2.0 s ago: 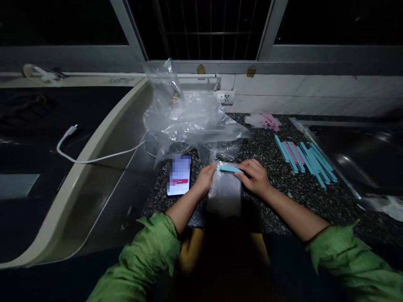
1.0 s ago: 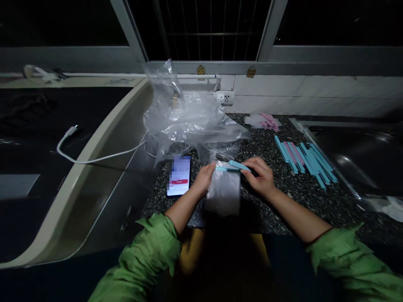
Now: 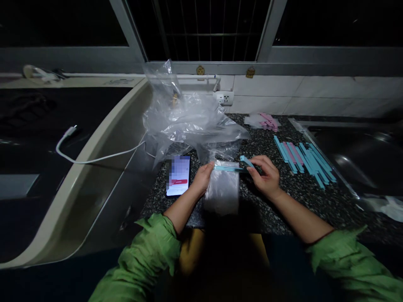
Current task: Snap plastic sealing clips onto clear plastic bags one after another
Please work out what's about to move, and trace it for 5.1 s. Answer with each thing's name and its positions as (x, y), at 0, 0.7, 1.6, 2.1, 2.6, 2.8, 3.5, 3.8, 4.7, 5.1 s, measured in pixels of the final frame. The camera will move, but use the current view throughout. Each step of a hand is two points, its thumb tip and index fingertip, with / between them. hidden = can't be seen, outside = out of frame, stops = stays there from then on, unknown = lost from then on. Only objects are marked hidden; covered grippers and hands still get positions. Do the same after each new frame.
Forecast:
light blue sealing clip: (239, 168) (245, 168) (250, 166) (252, 166) (253, 165) (253, 164) (255, 162) (256, 160) (242, 161) (243, 162)
small clear plastic bag: (222, 188) (221, 186) (220, 185) (220, 185) (220, 184) (220, 184) (219, 183) (219, 183) (209, 180) (211, 181)
left hand: (218, 160)/(218, 170) (216, 158)/(216, 169) (213, 158)/(216, 167) (212, 157)/(216, 166) (211, 157)/(215, 165) (211, 156)/(215, 165) (210, 157)/(213, 166) (210, 156)/(212, 165) (198, 156)/(198, 169) (201, 156)/(200, 169)
right hand: (249, 167)/(246, 164) (255, 163)/(253, 160) (262, 160)/(262, 157) (265, 160)/(264, 156) (271, 157)/(270, 153) (272, 157)/(270, 152) (278, 155)/(275, 151) (283, 154)/(277, 151) (260, 158)/(257, 154) (259, 159)/(257, 155)

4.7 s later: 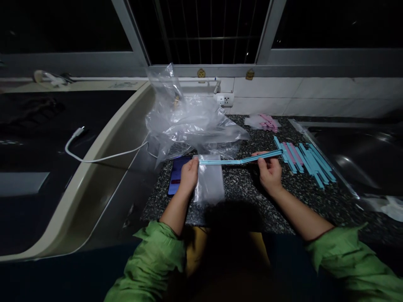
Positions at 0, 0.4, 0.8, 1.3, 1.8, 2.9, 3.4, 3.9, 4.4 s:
light blue sealing clip: (242, 161) (243, 162) (242, 163) (244, 162) (242, 163) (243, 167) (245, 167) (255, 161) (253, 162)
small clear plastic bag: (209, 180) (211, 180) (212, 181) (212, 181) (211, 180) (212, 182) (214, 180) (219, 183) (221, 183)
left hand: (199, 156)/(199, 168) (201, 156)/(201, 168) (203, 156)/(202, 169) (202, 156)/(203, 167) (202, 156)/(200, 168) (203, 157)/(205, 168) (209, 160)/(210, 163) (217, 171)/(216, 166) (217, 169)/(219, 167)
right hand: (259, 158)/(257, 154) (258, 159)/(257, 155) (255, 160)/(255, 156) (260, 158)/(260, 154) (257, 160)/(257, 155) (240, 169)/(240, 167) (242, 167)/(242, 167) (249, 161)/(249, 161) (247, 163)/(248, 162)

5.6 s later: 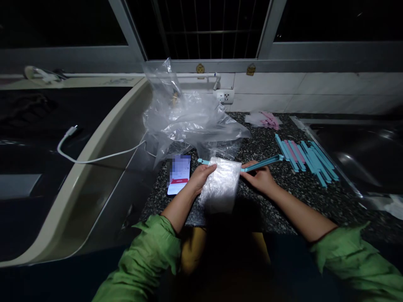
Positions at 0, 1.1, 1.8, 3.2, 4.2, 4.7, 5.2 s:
light blue sealing clip: (242, 169) (240, 169) (240, 169) (238, 164) (228, 163) (225, 163) (223, 164)
right hand: (240, 171)/(240, 170) (243, 169)/(241, 164) (245, 169)/(242, 164) (242, 172)/(240, 159) (241, 174)/(236, 161) (239, 174)/(232, 163) (238, 175)/(230, 165)

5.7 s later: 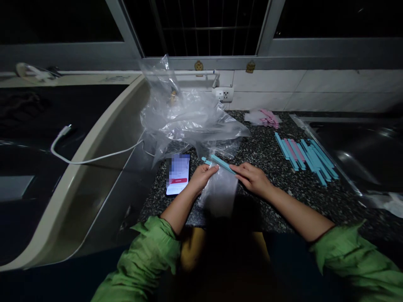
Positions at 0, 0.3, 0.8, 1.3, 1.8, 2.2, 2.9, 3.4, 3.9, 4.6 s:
light blue sealing clip: (221, 164) (220, 164) (219, 164) (218, 165) (208, 162) (208, 162) (210, 164) (219, 169) stops
small clear plastic bag: (220, 188) (219, 188) (219, 189) (219, 189) (209, 186) (209, 187) (210, 188) (217, 197) stops
left hand: (221, 166)/(218, 174) (221, 166)/(218, 174) (221, 167)/(216, 173) (219, 164)/(214, 171) (205, 160)/(202, 168) (204, 159)/(204, 165) (206, 160)/(205, 166) (218, 167)/(216, 171) (217, 165)/(214, 169) (216, 164)/(212, 171)
right hand: (236, 175)/(228, 166) (236, 176)/(227, 166) (236, 176)/(228, 168) (236, 176)/(227, 169) (224, 172)/(215, 166) (225, 171)/(215, 165) (225, 174)/(216, 167) (226, 175)/(225, 173) (227, 175)/(229, 177) (227, 175)/(229, 177)

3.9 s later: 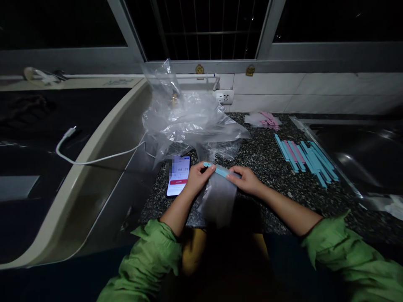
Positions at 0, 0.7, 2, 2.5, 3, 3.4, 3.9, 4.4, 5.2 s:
light blue sealing clip: (220, 170) (220, 170) (231, 159) (235, 154) (233, 157) (226, 172) (221, 161) (218, 157) (212, 154)
small clear plastic bag: (218, 197) (218, 196) (227, 180) (229, 174) (230, 179) (232, 194) (228, 177) (227, 174) (224, 167)
left hand: (217, 166)/(214, 171) (216, 165)/(212, 172) (226, 176)/(220, 180) (224, 176)/(219, 179) (225, 174)/(218, 178) (223, 173)/(219, 175) (213, 163)/(212, 165) (210, 161)/(210, 163) (205, 158)/(205, 159)
right hand: (227, 176)/(229, 179) (227, 176)/(229, 179) (236, 163)/(237, 165) (240, 159)/(241, 161) (238, 162)/(239, 163) (232, 173)/(233, 171) (235, 164)/(237, 167) (235, 164)/(238, 168) (238, 169)/(241, 173)

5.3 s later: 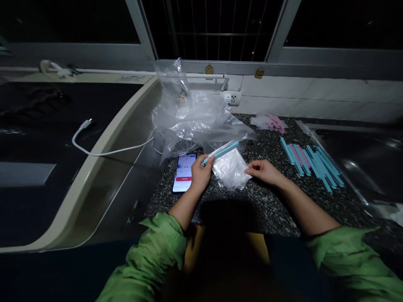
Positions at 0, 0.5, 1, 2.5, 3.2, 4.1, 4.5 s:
light blue sealing clip: (220, 154) (231, 164) (233, 161) (271, 116) stops
small clear plastic bag: (231, 167) (236, 184) (237, 181) (261, 116) (257, 119) stops
large clear plastic bag: (217, 135) (217, 135) (217, 135) (217, 135) (217, 135) (208, 142) (213, 140)
left hand: (213, 157)/(213, 158) (225, 164)/(222, 167) (230, 167)/(230, 165) (265, 129)/(252, 117) (265, 143)/(267, 143) (192, 149)/(185, 145) (203, 149)/(205, 152)
right hand: (244, 170)/(247, 173) (246, 166)/(245, 156) (249, 166)/(247, 161) (273, 121)/(272, 124) (271, 125)/(270, 127) (239, 138)/(236, 133) (254, 137)/(251, 134)

